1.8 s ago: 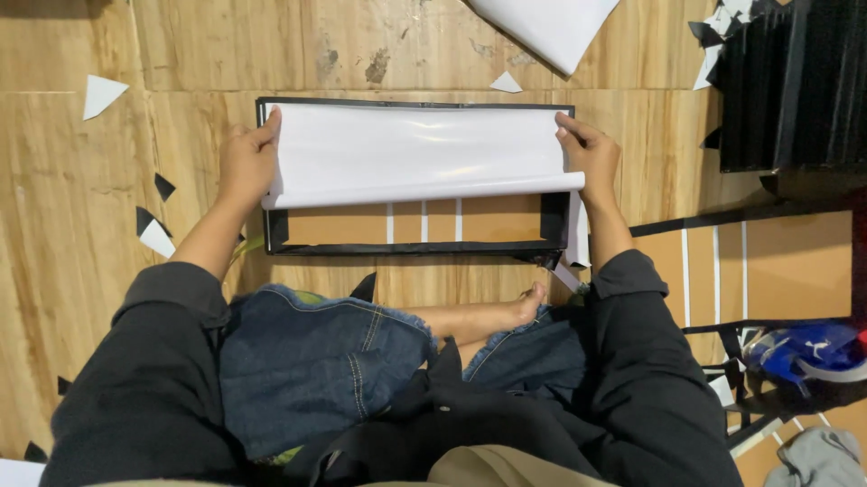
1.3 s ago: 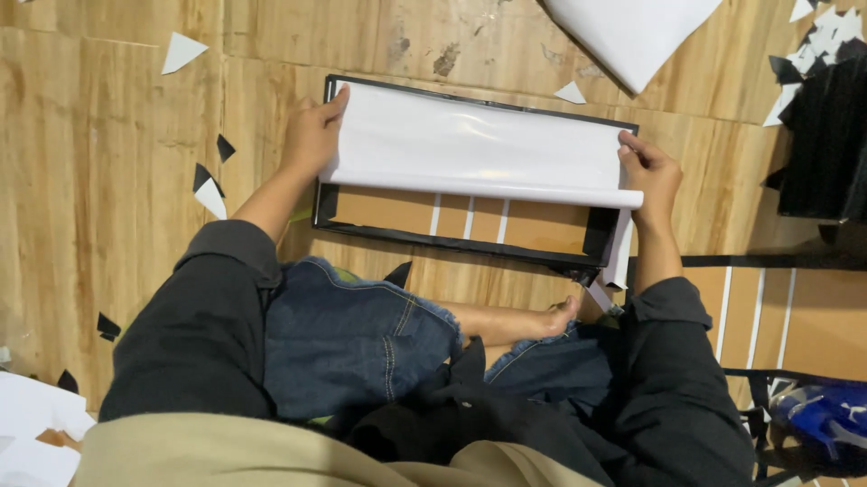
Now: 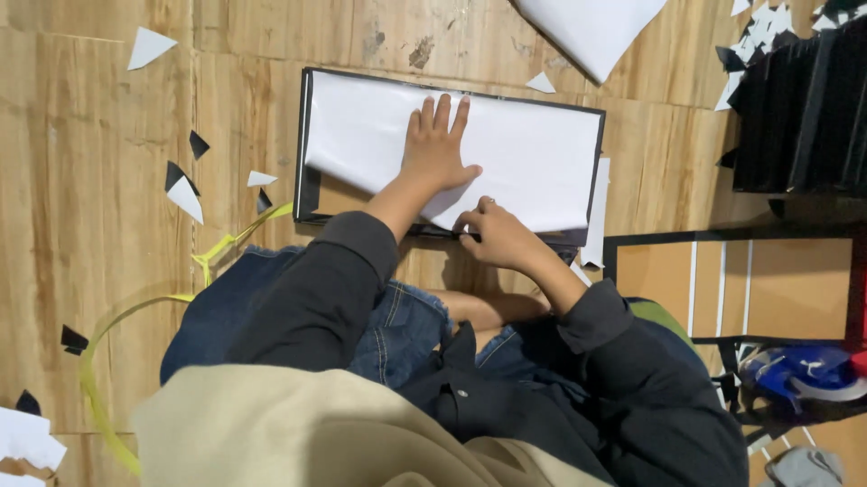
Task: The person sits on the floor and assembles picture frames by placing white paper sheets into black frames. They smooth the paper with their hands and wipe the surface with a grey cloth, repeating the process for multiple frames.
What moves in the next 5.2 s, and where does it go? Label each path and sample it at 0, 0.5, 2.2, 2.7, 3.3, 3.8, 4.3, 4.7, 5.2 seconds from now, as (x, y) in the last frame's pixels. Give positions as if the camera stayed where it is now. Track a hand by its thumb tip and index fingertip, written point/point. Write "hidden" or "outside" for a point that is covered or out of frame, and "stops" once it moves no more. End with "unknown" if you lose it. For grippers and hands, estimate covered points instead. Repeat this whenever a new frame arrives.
white paper sheet: (458, 152) (450, 161) (428, 159) stops
grey cloth: (806, 469) (806, 469) hidden hidden (508, 167) (442, 211) (414, 150) (561, 177) (503, 189)
left hand: (478, 171)/(464, 103) (435, 227)/(443, 156) (297, 191)/(330, 149) (310, 177)/(314, 127) (334, 183)/(332, 139) (333, 192)/(311, 143) (325, 194)/(316, 152) stops
right hand: (463, 240)/(460, 228) (465, 191)/(478, 150) unknown

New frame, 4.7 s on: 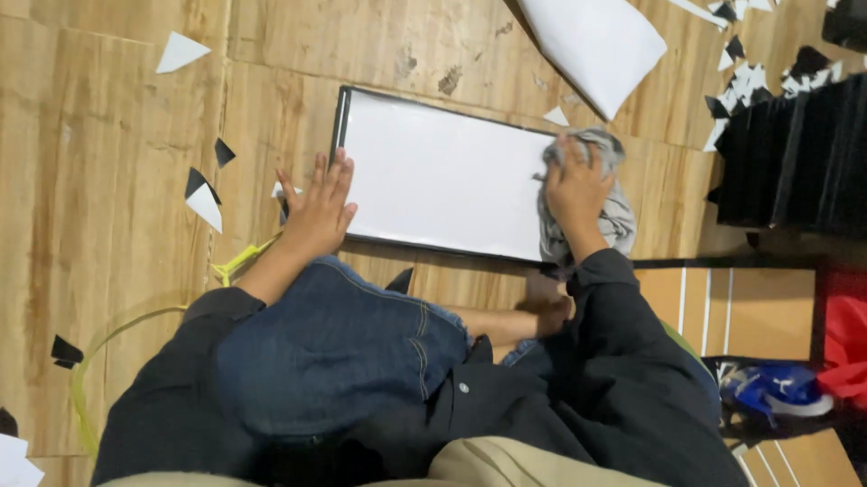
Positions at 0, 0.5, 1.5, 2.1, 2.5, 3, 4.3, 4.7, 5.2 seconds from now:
grey cloth: (588, 200) (542, 205) (536, 192) (531, 240) (590, 256) (536, 204) (672, 256) (682, 223) (682, 223)
left hand: (354, 207)/(350, 166) (352, 207)/(349, 165) (357, 207)/(352, 166) (358, 205)/(352, 163) (360, 206)/(351, 163) (361, 204)/(349, 159) (329, 203)/(346, 162) (342, 185)/(334, 177) (421, 160)/(416, 121)
right hand: (550, 169)/(556, 143) (479, 181)/(473, 140) (448, 154)/(448, 101) (444, 247)/(436, 210) (555, 237)/(572, 205) (479, 179)/(497, 134) (760, 216)/(777, 214) outside outside

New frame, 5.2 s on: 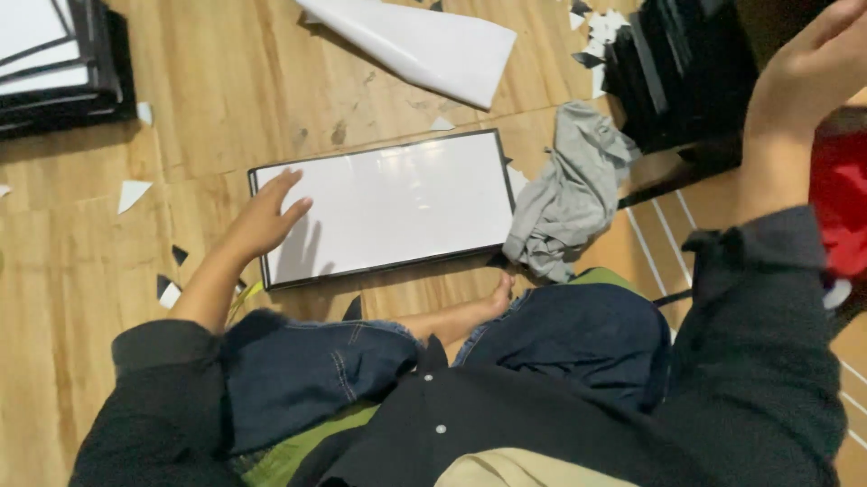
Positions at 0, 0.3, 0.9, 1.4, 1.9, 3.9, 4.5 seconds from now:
white paper sheet: (423, 46) (423, 46) (423, 46) (423, 46) (440, 34) (362, 209) (402, 219)
black-edged cardboard panel: (813, 41) (422, 196) (383, 202) (389, 200) (336, 241) stops
left hand: (303, 197)/(297, 170) (241, 161)/(289, 162) (261, 199)/(242, 186) (299, 213)/(252, 183) (300, 213)/(251, 183) (129, 173)/(112, 173) (258, 213)/(254, 209)
right hand: (847, 14)/(824, 23) (384, 288)/(357, 231) (487, 183)/(511, 163) (515, 114)/(526, 107) (513, 68)/(513, 63) (596, 117)/(583, 92) (527, 176)/(522, 160)

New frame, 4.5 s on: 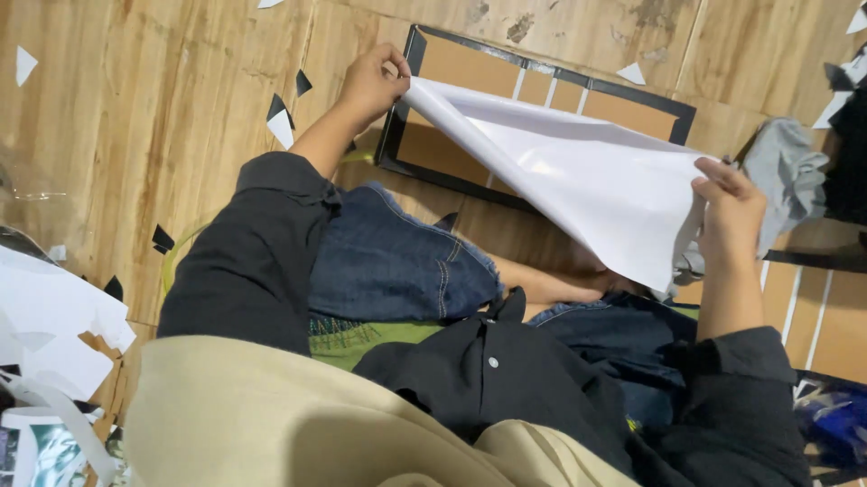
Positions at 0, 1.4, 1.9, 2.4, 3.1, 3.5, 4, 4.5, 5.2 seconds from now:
white paper sheet: (576, 169) (562, 116) (560, 95) (558, 86) (550, 86) (546, 102) (566, 96) (565, 93) (571, 104)
left hand: (403, 81)/(404, 75) (417, 62)/(423, 48) (420, 51)/(436, 59) (407, 63)/(396, 62) (406, 64)/(395, 64) (408, 71)/(420, 49) (409, 61)/(424, 60) (411, 62)/(429, 48) (566, 65)/(577, 63)
right hand: (697, 181)/(703, 161) (681, 149)/(681, 139) (678, 131)/(685, 117) (674, 133)/(683, 116) (667, 129)/(673, 111) (666, 144)/(669, 122) (677, 136)/(675, 114) (677, 138)/(680, 114) (672, 136)/(685, 119)

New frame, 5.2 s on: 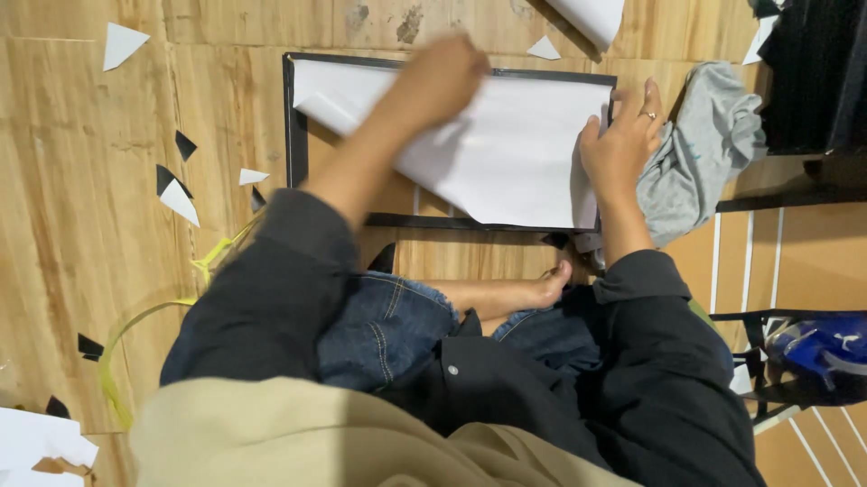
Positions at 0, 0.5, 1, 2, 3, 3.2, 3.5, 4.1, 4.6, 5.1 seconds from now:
white paper sheet: (467, 142) (485, 141) (489, 142) (337, 164) stops
grey cloth: (698, 156) (698, 156) (698, 156) (476, 137) (591, 163) (450, 176) (404, 150) (559, 151) (438, 215) (563, 199)
left hand: (465, 74)/(479, 65) (455, 112)/(479, 90) (471, 145)/(466, 94) (352, 202)/(349, 147) (319, 176)/(305, 129) (316, 180)/(299, 130) (316, 185)/(303, 135) (322, 185)/(302, 133) (343, 231)/(306, 132) (325, 227)/(297, 134)
right hand: (598, 120)/(608, 102) (455, 211)/(447, 202) (473, 175)/(473, 155) (392, 185)/(419, 141) (578, 116)/(601, 116) (368, 176)/(365, 150) (304, 123)/(287, 94) (531, 112)/(540, 89) (349, 223)/(352, 185) (521, 200)/(533, 172)

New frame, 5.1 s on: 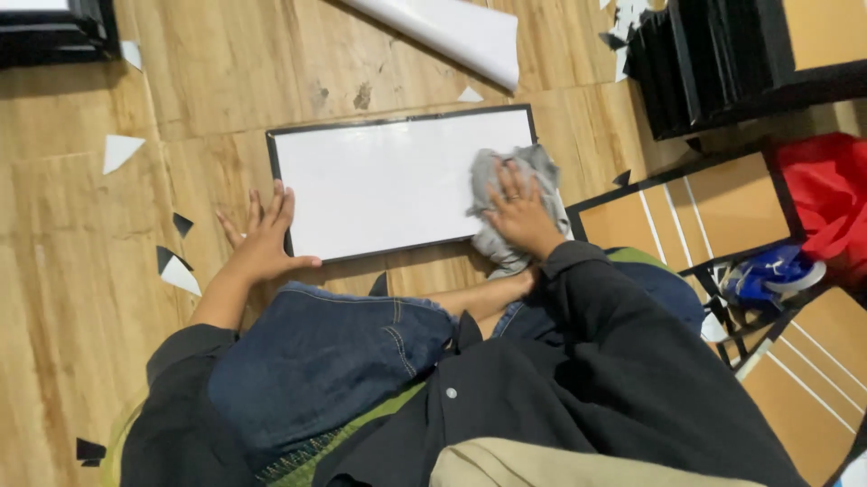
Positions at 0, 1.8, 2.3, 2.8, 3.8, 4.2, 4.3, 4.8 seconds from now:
white paper sheet: (406, 184) (406, 184) (406, 184) (406, 184) (406, 184) (406, 184) (421, 246) (417, 238)
grey cloth: (518, 206) (621, 153) stops
black-edged cardboard panel: (406, 184) (406, 184) (406, 184) (406, 184) (406, 184) (406, 184) (422, 252) (419, 243)
black-edged cardboard panel: (820, 38) (785, 64) (855, 45) hidden (422, 169) (424, 171) (425, 167) (427, 154)
left hand: (325, 265)/(290, 193) (315, 265)/(284, 198) (315, 259)/(282, 192) (307, 150)/(297, 152) (295, 198)/(267, 181) (303, 180)/(273, 182) (303, 175)/(274, 182) (299, 168)/(264, 164)
right hand: (484, 213)/(488, 189) (763, 79)/(773, 63) unknown

